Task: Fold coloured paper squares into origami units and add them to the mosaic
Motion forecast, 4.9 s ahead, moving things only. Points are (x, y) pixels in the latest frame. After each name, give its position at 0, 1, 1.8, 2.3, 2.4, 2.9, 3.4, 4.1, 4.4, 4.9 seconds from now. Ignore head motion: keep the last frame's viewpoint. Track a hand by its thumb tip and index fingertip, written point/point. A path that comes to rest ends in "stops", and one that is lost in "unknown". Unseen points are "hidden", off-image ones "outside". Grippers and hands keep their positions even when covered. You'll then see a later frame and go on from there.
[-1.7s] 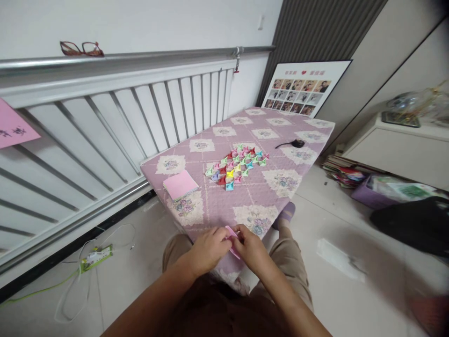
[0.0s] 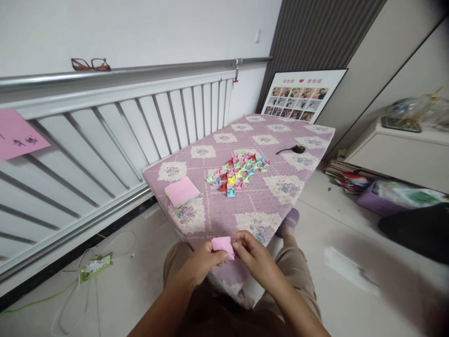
pink folded origami paper: (223, 246) (224, 243) (223, 239) (225, 246) (225, 247) (228, 250) (230, 247) (231, 252) (232, 252) (231, 257)
left hand: (228, 254)/(230, 252) (231, 250)/(230, 249) (234, 250)/(233, 245) (232, 259)/(236, 255) (232, 260)/(235, 257) (226, 260)/(231, 253) (227, 256)/(227, 229) (231, 258)/(237, 254) (232, 260)/(237, 262) (222, 255)/(223, 249)
right hand: (234, 243)/(233, 242) (235, 255)/(241, 259) (234, 252)/(235, 258) (238, 249)/(238, 251) (235, 250)/(238, 252) (233, 257)/(232, 261) (234, 248)/(236, 241) (234, 241)/(234, 248) (235, 238)/(238, 249) (231, 245)/(232, 250)

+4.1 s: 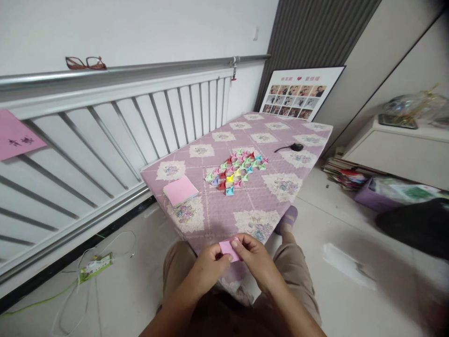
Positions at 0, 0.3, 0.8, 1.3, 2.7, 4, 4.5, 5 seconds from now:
left hand: (230, 256)/(236, 252) (231, 259)/(235, 260) (221, 253)/(222, 247) (222, 250)/(224, 248) (220, 260)/(226, 254) (222, 253)/(221, 249) (223, 253)/(222, 254) (220, 246)/(221, 249)
right hand: (232, 240)/(232, 246) (233, 236)/(237, 247) (230, 243)/(231, 248) (236, 249)/(233, 248) (236, 261)/(230, 256) (234, 254)/(234, 250) (235, 255)/(236, 254) (232, 246)/(231, 249)

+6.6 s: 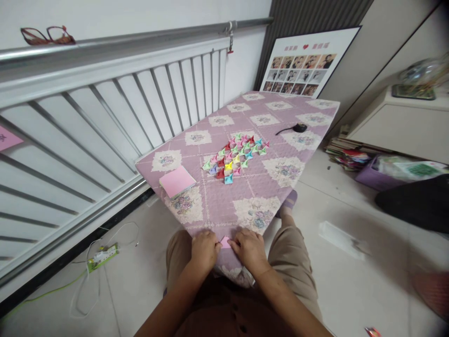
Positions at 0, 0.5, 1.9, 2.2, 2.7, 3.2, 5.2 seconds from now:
left hand: (218, 244)/(215, 243) (224, 250)/(228, 247) (218, 253)/(221, 249) (220, 248)/(221, 247) (222, 246)/(222, 245) (220, 244)/(225, 238) unknown
right hand: (230, 239)/(236, 244) (233, 238)/(237, 244) (234, 248)/(234, 247) (229, 246)/(226, 239) (228, 244)/(226, 240) stops

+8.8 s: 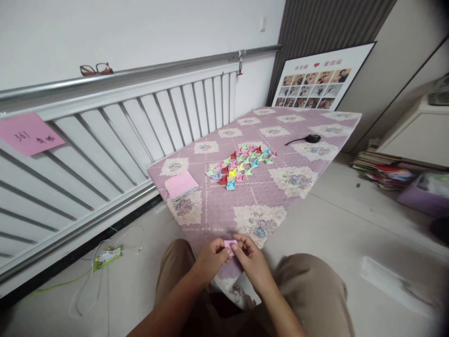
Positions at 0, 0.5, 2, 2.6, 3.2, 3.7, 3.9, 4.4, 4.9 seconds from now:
pink folded origami paper: (230, 245) (237, 246) (234, 242) (232, 240) (228, 236) (234, 236) (237, 231) (227, 225) (221, 223)
left hand: (229, 249)/(229, 251) (233, 248)/(234, 253) (236, 248)/(235, 253) (234, 244)/(235, 251) (230, 238)/(230, 246) (232, 238)/(234, 246) (233, 234)/(237, 242) (224, 228)/(226, 235) (220, 225)/(220, 227)
right hand: (233, 243)/(233, 239) (242, 239)/(239, 243) (239, 246)/(240, 249) (236, 248)/(231, 247) (233, 249)/(227, 245) (238, 238)/(234, 241) (239, 232)/(239, 240) (228, 228)/(228, 231) (221, 225)/(223, 229)

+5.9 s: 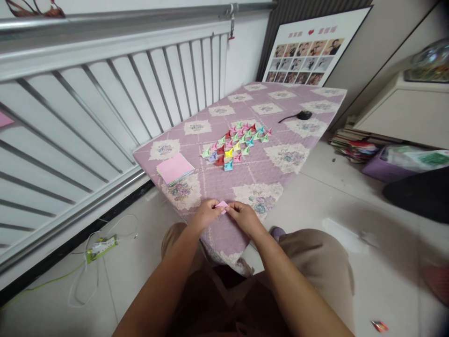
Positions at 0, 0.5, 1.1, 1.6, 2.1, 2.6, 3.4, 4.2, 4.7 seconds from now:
pink folded origami paper: (222, 206) (222, 207) (225, 215) (224, 226) stops
left hand: (222, 209)/(221, 211) (222, 209)/(221, 212) (222, 214)/(224, 216) (223, 231)/(224, 230) (221, 230)/(221, 231) (221, 225)/(219, 230) (220, 226)/(216, 231) (223, 225)/(216, 225) (224, 232)/(220, 230)
right hand: (225, 208)/(226, 213) (225, 208)/(227, 213) (227, 215)/(226, 217) (228, 229)/(226, 230) (227, 229)/(227, 229) (227, 223)/(232, 230) (227, 221)/(233, 229) (227, 221)/(234, 226) (232, 226)/(231, 226)

